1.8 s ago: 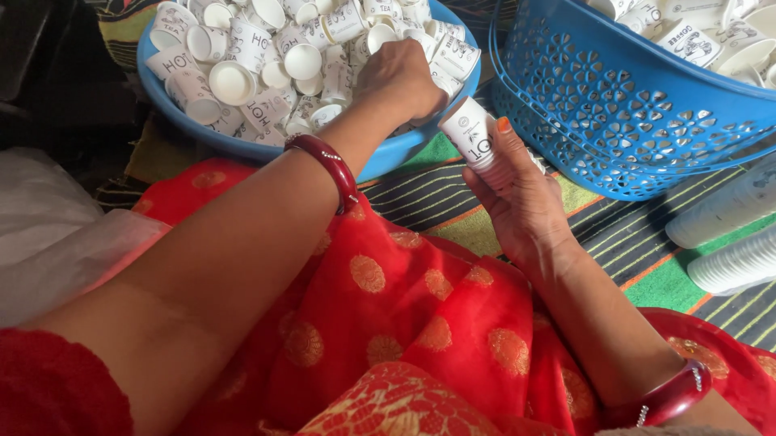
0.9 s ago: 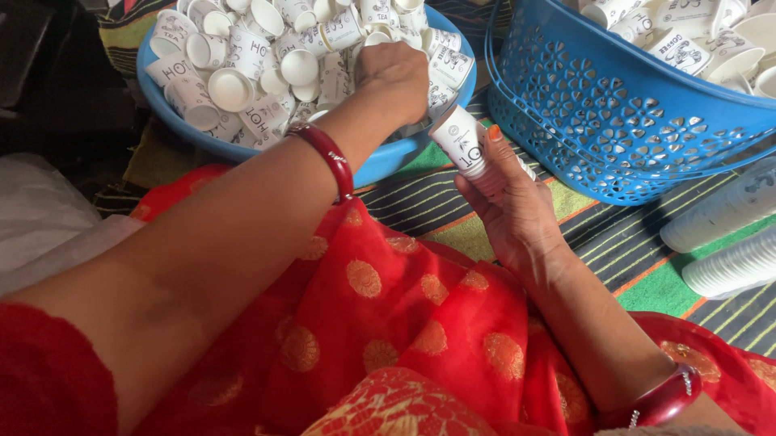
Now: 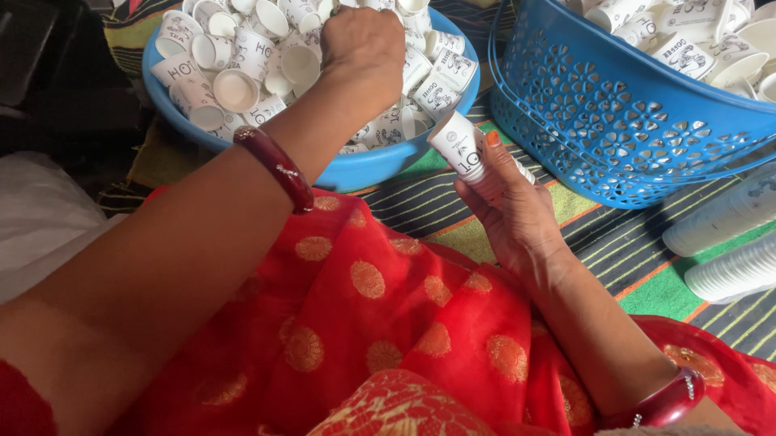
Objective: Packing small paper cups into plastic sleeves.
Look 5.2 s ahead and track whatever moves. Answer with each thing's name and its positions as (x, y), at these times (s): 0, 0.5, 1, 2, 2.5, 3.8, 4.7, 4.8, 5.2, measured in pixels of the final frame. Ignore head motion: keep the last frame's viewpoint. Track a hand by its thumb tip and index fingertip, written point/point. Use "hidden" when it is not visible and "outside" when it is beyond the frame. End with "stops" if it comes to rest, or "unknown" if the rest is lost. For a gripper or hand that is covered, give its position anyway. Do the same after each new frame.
stack of nested paper cups: (477, 159) (473, 160) (473, 161) (466, 166) stops
small printed paper cup: hidden hidden (410, 103) (441, 148) (439, 147) (438, 153) (437, 148) (436, 150) (441, 154)
small printed paper cup: hidden hidden hidden hidden hidden (348, 95) (384, 87) (394, 94) (402, 109)
left hand: (377, 71)/(377, 50) (388, 84)/(378, 27) (439, 103)/(405, 57) (429, 87)/(411, 116) (358, 135)/(318, 75) (356, 113)/(317, 71) (407, 92)/(363, 46) (419, 101)/(377, 52) (428, 115)/(395, 70)
right hand: (497, 141)/(476, 144) (492, 143)/(474, 147) (493, 144)/(472, 148) (480, 152)/(462, 154) (477, 152)/(462, 155) (475, 158)/(463, 159) (474, 151)/(460, 158) stops

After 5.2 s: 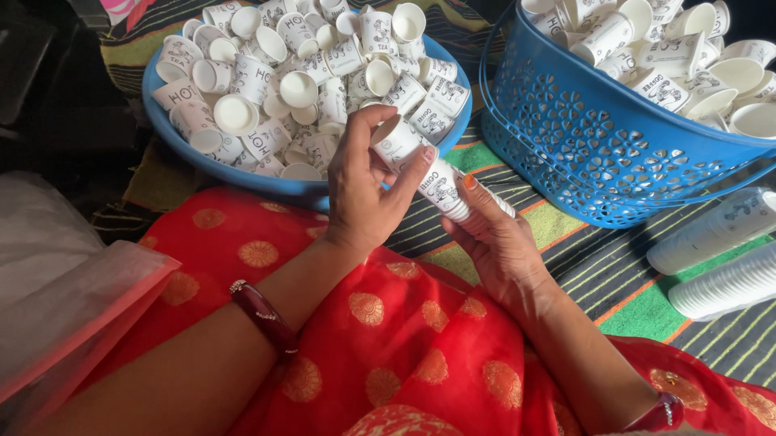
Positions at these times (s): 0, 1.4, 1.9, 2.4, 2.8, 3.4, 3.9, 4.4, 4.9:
small printed paper cup: (403, 145) (441, 174) (439, 173) (439, 172) (437, 175) stops
small printed paper cup: hidden hidden hidden hidden hidden (322, 149) (333, 104) (385, 136) (394, 139)
left hand: (428, 151)/(396, 109) (426, 150)/(415, 146) (305, 172)/(280, 154) (309, 176)/(284, 150) (304, 174)/(285, 154) (319, 155)/(296, 123) (311, 97)/(328, 49) (397, 138)/(391, 84) (422, 144)/(384, 116)

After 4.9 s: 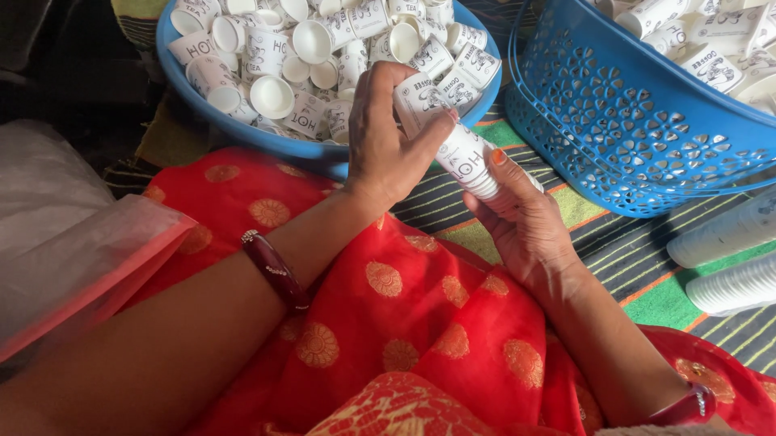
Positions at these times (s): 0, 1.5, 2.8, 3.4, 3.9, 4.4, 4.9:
small printed paper cup: (422, 105) (457, 142) (451, 145) (452, 143) (451, 143) (462, 149) (460, 152)
small printed paper cup: hidden hidden hidden (333, 52) (355, 42) (438, 99) (439, 118)
left hand: (451, 112)/(413, 79) (290, 87)/(267, 44) (284, 53)/(288, 30) (290, 59)/(319, 20) (377, 71)/(342, 19) (463, 97)/(432, 84) (444, 87)/(420, 103)

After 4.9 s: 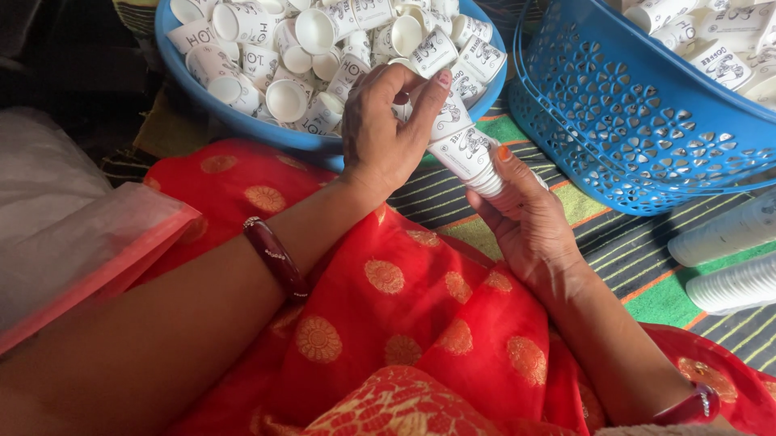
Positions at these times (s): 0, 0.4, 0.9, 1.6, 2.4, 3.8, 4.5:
small printed paper cup: (462, 148) (477, 144) hidden hidden hidden hidden hidden
small printed paper cup: (441, 113) (443, 117) (466, 136) (459, 135) (461, 134) hidden hidden
small printed paper cup: (349, 79) (349, 79) (349, 79) (365, 72) (421, 96) (454, 130) (448, 134)
left hand: (447, 81)/(422, 97) (429, 73)/(413, 114) (450, 88)/(435, 119) (359, 109)/(340, 71) (411, 77)/(397, 62) (391, 131)/(355, 104) (389, 72)/(395, 74)

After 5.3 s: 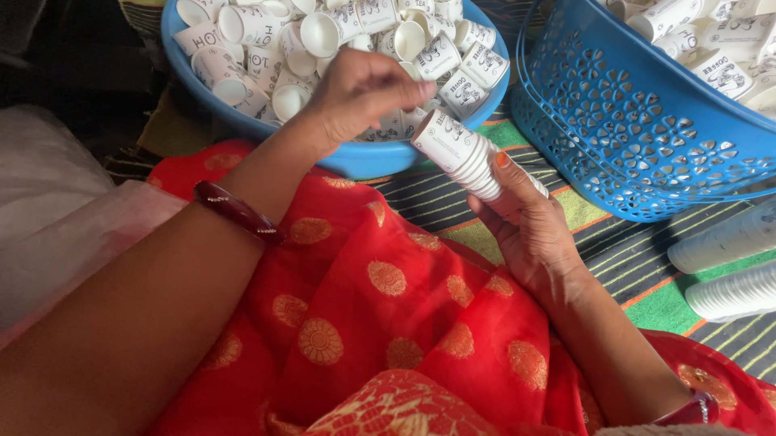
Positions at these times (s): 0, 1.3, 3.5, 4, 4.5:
stack of nested paper cups: (475, 170) (474, 166) (482, 164) stops
left hand: (424, 108)/(419, 104) (330, 102)/(310, 81) (350, 76)/(360, 75) unknown
right hand: (504, 160)/(488, 160) (503, 157)/(487, 156) (516, 158)/(497, 155) (523, 154)/(501, 151) (517, 155)/(497, 152)

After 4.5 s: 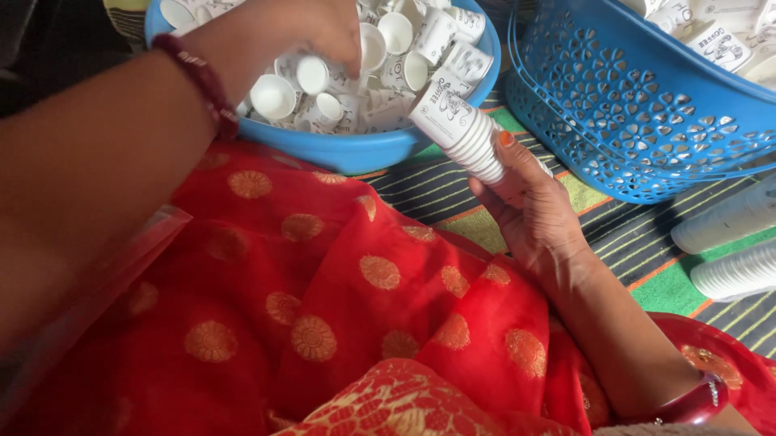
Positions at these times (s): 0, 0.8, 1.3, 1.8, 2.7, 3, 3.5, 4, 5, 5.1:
stack of nested paper cups: (477, 147) (470, 149) (469, 151) (465, 150) (473, 144) (470, 144) (469, 145) (469, 148) (461, 149) (461, 148)
small printed paper cup: hidden (383, 54) (403, 84) (427, 116) (438, 112) (435, 113) (434, 114) (432, 117) hidden hidden
small printed paper cup: hidden hidden hidden hidden hidden hidden (356, 95) (392, 72) (419, 119) (420, 118)
left hand: (349, 82)/(358, 60) (393, 48)/(380, 38) (399, 71)/(396, 61) (403, 84)/(409, 79) (360, 119)/(381, 99) (359, 137)/(389, 110) (365, 90)/(372, 58) (387, 59)/(389, 53) (407, 111)/(410, 96) (396, 77)/(399, 81)

